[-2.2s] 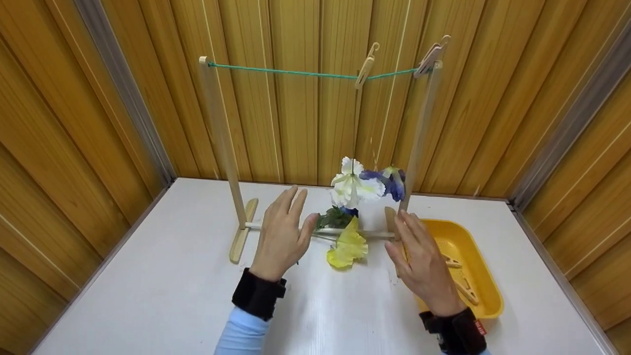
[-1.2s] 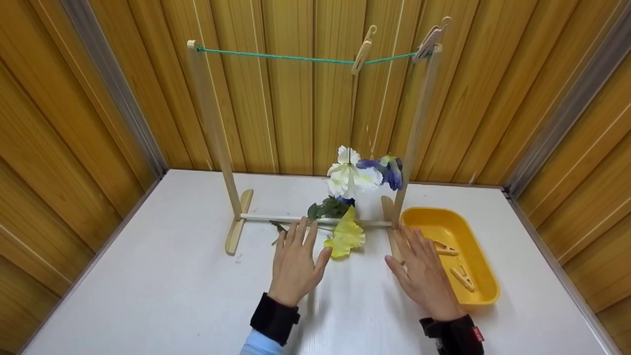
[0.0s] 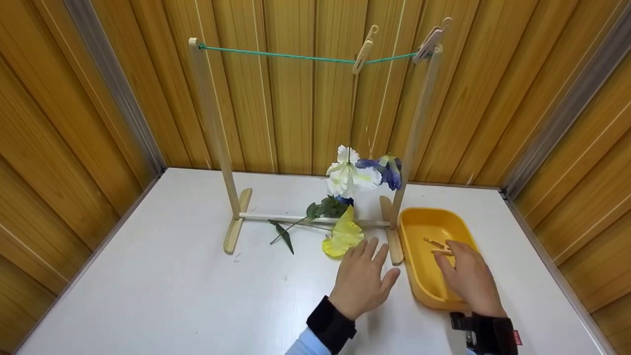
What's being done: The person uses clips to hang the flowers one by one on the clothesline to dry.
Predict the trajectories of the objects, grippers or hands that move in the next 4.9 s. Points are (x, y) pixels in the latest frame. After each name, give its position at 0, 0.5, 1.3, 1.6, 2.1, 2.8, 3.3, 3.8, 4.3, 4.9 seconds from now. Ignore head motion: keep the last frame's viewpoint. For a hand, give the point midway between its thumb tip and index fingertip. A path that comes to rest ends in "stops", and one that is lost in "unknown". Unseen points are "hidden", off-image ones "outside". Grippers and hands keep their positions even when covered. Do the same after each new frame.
beige clothespin with hook: hidden hidden (445, 271) (436, 259) (390, 242) (368, 243) (365, 242) (368, 243) (381, 239) (382, 239)
left hand: (398, 259) (419, 273) (407, 277) (395, 272) (386, 259) (374, 257) (372, 255) (374, 262) (348, 255) (312, 234)
right hand: (447, 252) (454, 265) (443, 282) (435, 268) (395, 251) (377, 251) (375, 247) (373, 250) (383, 246) (383, 247)

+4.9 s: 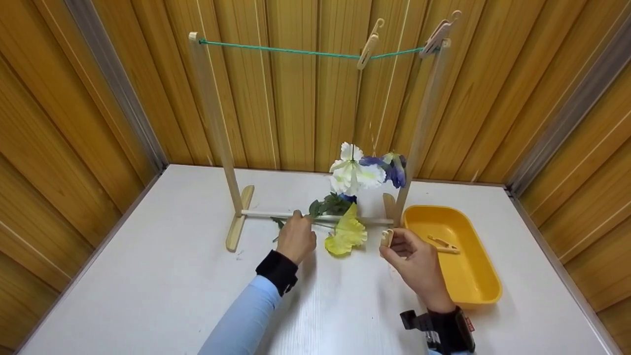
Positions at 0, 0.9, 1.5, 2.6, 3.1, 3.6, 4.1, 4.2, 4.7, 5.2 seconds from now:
yellow artificial flower: (345, 233) (348, 248) (372, 239) (367, 268) (367, 269) (367, 268) (368, 267) (369, 267) (373, 261) (366, 260)
left hand: (315, 232) (332, 237) (346, 239) (339, 264) (306, 261) (294, 268) (295, 266) (297, 265) (309, 255) (308, 235)

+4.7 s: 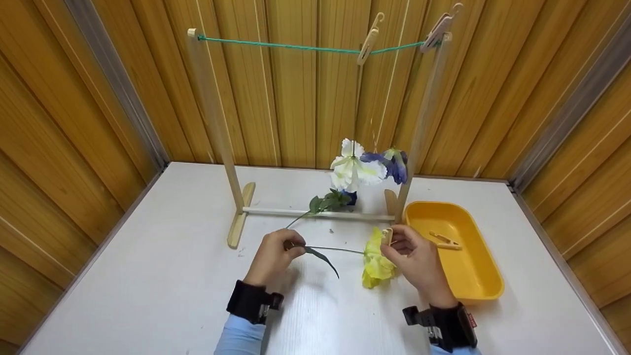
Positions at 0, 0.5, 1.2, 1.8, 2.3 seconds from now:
yellow artificial flower: (374, 257) (367, 255) (361, 253) (346, 254) (323, 252)
beige clothespin with hook: (387, 237) (389, 236) (383, 230) (383, 213) (378, 196)
left hand: (310, 251) (309, 232) (317, 222) (329, 211) (331, 196)
right hand: (389, 243) (392, 242) (385, 236) (386, 218) (379, 202)

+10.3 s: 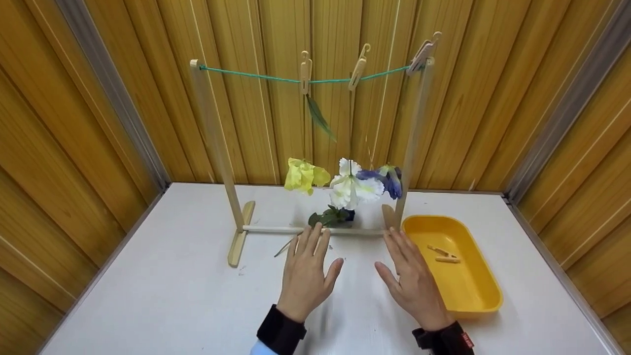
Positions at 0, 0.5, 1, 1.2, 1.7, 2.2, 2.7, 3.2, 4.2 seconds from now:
beige clothespin with hook: (446, 255) (446, 255) (446, 255) (446, 255) (443, 254) (440, 252) (437, 251) (434, 251) (412, 232)
left hand: (338, 247) (344, 254) (364, 264) (377, 266) (406, 262) (423, 262) (429, 268) (430, 273) (391, 246)
right hand: (386, 253) (388, 254) (399, 254) (410, 251) (429, 241) (440, 242) (445, 258) (447, 259) (412, 235)

